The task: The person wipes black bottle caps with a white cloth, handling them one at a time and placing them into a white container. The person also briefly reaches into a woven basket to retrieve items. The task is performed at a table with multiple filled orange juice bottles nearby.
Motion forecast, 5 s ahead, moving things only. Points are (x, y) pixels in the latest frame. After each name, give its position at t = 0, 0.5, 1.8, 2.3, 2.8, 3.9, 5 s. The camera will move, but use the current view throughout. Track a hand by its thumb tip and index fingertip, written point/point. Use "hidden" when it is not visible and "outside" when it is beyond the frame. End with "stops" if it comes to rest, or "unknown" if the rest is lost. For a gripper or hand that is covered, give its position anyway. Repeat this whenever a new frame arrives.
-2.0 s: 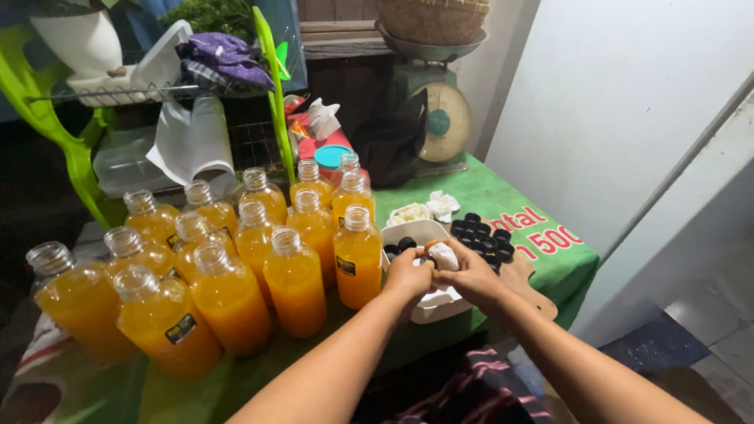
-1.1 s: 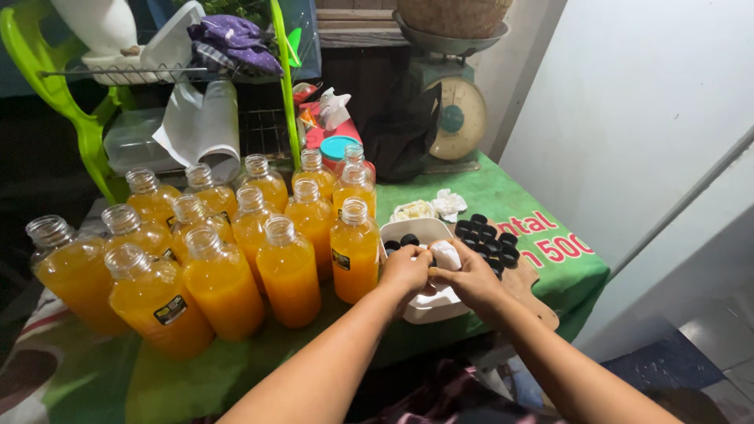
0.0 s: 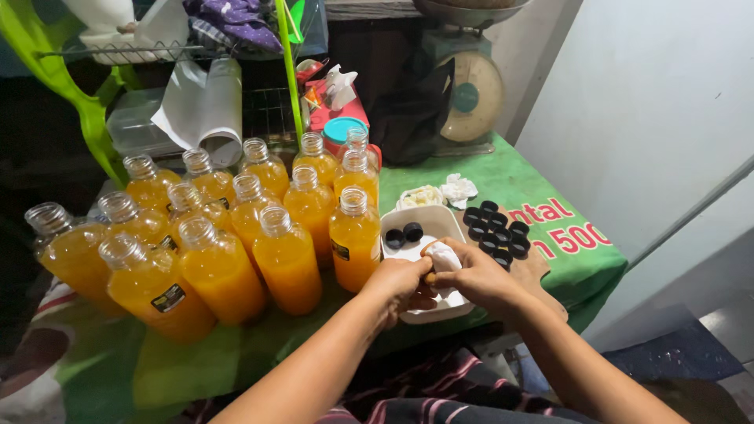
white wiping cloth: (442, 257) (447, 251) (445, 255) (452, 252) (451, 253) (441, 262) (534, 258)
black bottle cap: (425, 273) (429, 260) (425, 266) (427, 262) (429, 258) (421, 269) (522, 273)
left hand: (429, 262)/(437, 276) (432, 246)/(435, 263) (424, 246)/(430, 270) (431, 248)/(436, 260) (432, 254)/(435, 251) (421, 246)/(425, 268) (420, 263)/(425, 269)
right hand: (433, 283)/(424, 261) (439, 272)/(433, 240) (434, 271)/(428, 251) (442, 264)/(436, 243) (439, 261)/(429, 248) (430, 273)/(424, 252) (533, 270)/(535, 256)

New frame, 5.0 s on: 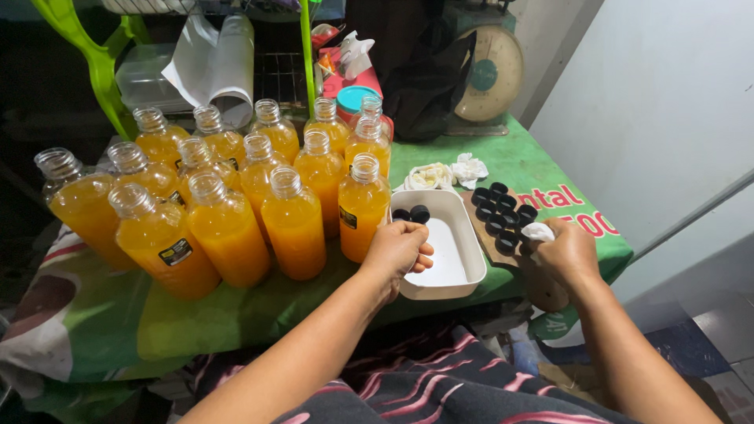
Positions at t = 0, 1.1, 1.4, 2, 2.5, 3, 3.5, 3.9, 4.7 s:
white wiping cloth: (538, 232) (427, 208) (415, 217) (446, 220) (443, 225) (452, 227) stops
black bottle cap: (419, 214) (419, 214) (421, 219) (424, 227) (426, 235) (434, 235) hidden hidden (432, 224)
left hand: (425, 230)/(429, 237) (423, 232)/(427, 236) (422, 232)/(424, 239) (430, 224)/(440, 218) (421, 224)/(426, 226) (437, 222)/(437, 219) (437, 228)/(433, 218) (437, 231)/(434, 226) (440, 230)/(434, 216)
right hand: (536, 244)/(540, 230) (437, 220)/(424, 199) (426, 221)/(413, 205) (438, 232)/(434, 219) (438, 239)/(440, 228) (446, 239)/(434, 230) (446, 236)/(438, 227) (444, 240)/(436, 238) (446, 235)/(438, 226)

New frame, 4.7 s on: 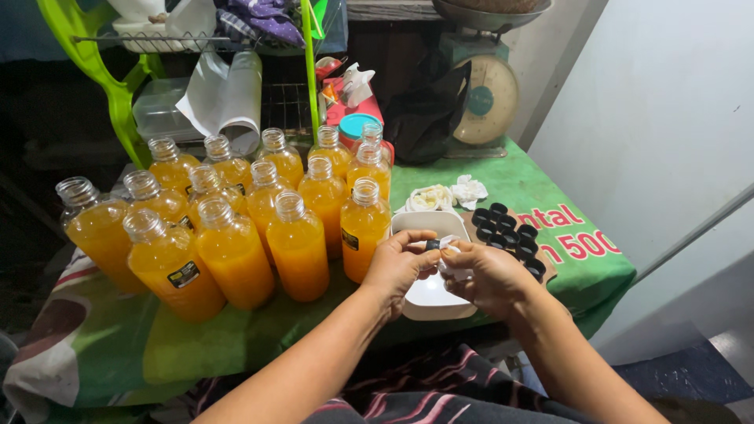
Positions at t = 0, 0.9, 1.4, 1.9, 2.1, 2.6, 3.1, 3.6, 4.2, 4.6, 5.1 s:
white wiping cloth: (450, 251) (448, 251) (448, 251) (450, 253) (458, 248) (444, 244) (436, 244) (429, 250) (440, 249) (467, 254) (471, 261)
black bottle cap: (432, 245) (433, 260) (431, 261) (434, 260) (429, 267) (425, 259) (421, 260) (416, 264) (423, 264) (437, 246) (441, 244)
left hand: (441, 251)/(435, 237) (435, 246)/(434, 251) (435, 242)/(438, 253) (442, 255)/(432, 249) (438, 251)/(433, 247) (421, 234)/(432, 245) (416, 245)/(427, 248) (415, 246)/(423, 250) (421, 250)/(425, 255) (421, 241)/(429, 241) (426, 244)/(436, 246)
right hand: (447, 256)/(438, 247) (445, 261)/(436, 258) (445, 263)/(436, 260) (448, 265)/(438, 261) (463, 257)/(452, 249) (446, 255)/(442, 248) (438, 259)/(435, 244) (433, 265)/(437, 257) (438, 259)/(435, 250) (467, 235)/(457, 249) (463, 246)/(456, 251)

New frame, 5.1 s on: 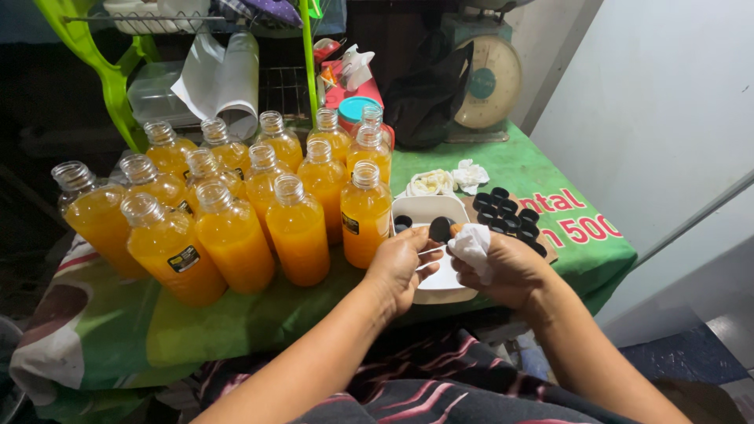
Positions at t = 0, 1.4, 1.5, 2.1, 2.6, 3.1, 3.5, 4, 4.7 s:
white wiping cloth: (471, 246) (507, 246) (485, 233) (461, 241) (440, 249) (444, 219) stops
black bottle cap: (441, 230) hidden hidden (517, 260) hidden hidden hidden hidden hidden
black bottle cap: (403, 223) (403, 223) (403, 223) (406, 227) (421, 231) (430, 239) (429, 229) hidden hidden
left hand: (426, 229)/(436, 232) (422, 234)/(432, 237) (420, 236)/(429, 237) (412, 246)/(417, 239) (415, 225)/(418, 220) (425, 231)/(428, 223) (438, 237)/(436, 222) (436, 235)/(438, 230) (440, 232)/(437, 223)
right hand: (463, 231)/(457, 236) (510, 229)/(508, 224) (488, 218)/(485, 212) (415, 234)/(413, 227) (440, 239)/(431, 239) (445, 216)/(441, 213) (446, 242)/(440, 236) (450, 244)/(433, 236) (450, 244)/(437, 231)

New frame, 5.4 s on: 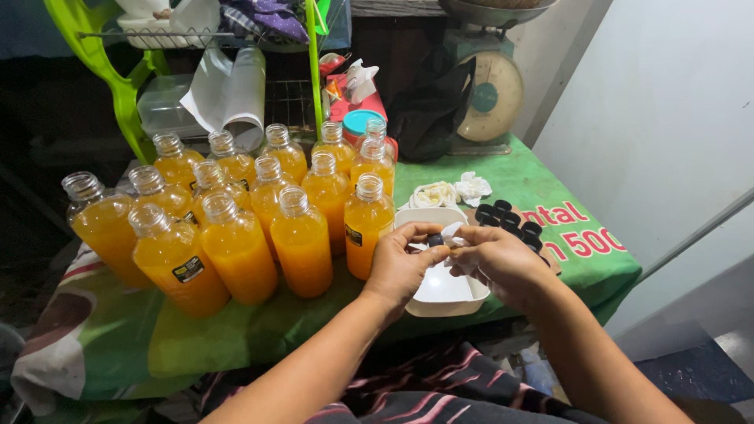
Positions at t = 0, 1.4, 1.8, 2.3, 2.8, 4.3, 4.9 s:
white wiping cloth: (454, 234) (444, 238) (446, 232) (467, 256) (473, 257) (502, 237) (441, 227)
left hand: (447, 251)/(444, 233) (422, 233)/(434, 241) (426, 238)/(436, 244) (432, 235)/(440, 244) (430, 239)/(438, 241) (449, 236)/(451, 237) (447, 253)/(462, 239)
right hand: (455, 257)/(443, 240) (441, 256)/(440, 244) (443, 249)/(440, 239) (462, 247)/(459, 244) (464, 243)/(458, 239) (486, 211)/(479, 210) (439, 237)/(434, 214)

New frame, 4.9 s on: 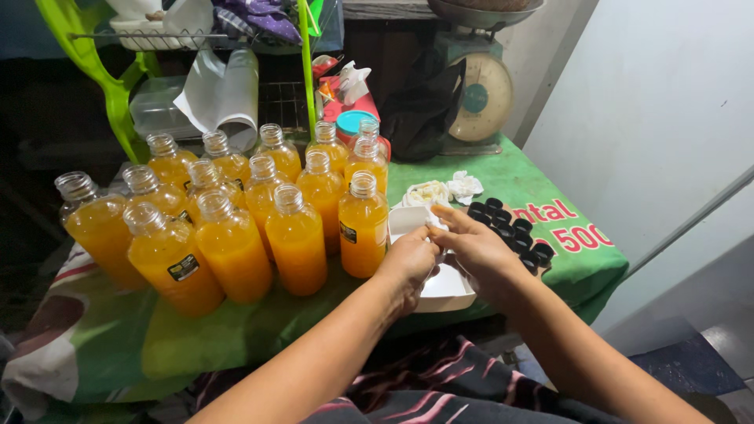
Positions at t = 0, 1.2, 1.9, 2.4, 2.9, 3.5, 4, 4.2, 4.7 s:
white wiping cloth: (435, 223) (471, 256) (500, 142) hidden hidden hidden hidden hidden hidden
woven basket holding a plastic bag: (485, 5) (485, 5) (485, 5) (485, 5) (485, 5) outside (471, 1) outside outside
left hand: (441, 248)/(455, 234) (444, 238)/(449, 227) (474, 113)/(467, 90) (462, 14)/outside outside outside outside outside outside
right hand: (433, 232)/(428, 210) (465, 221)/(459, 221) (491, 128)/(480, 100) (501, 32)/outside outside outside outside outside outside

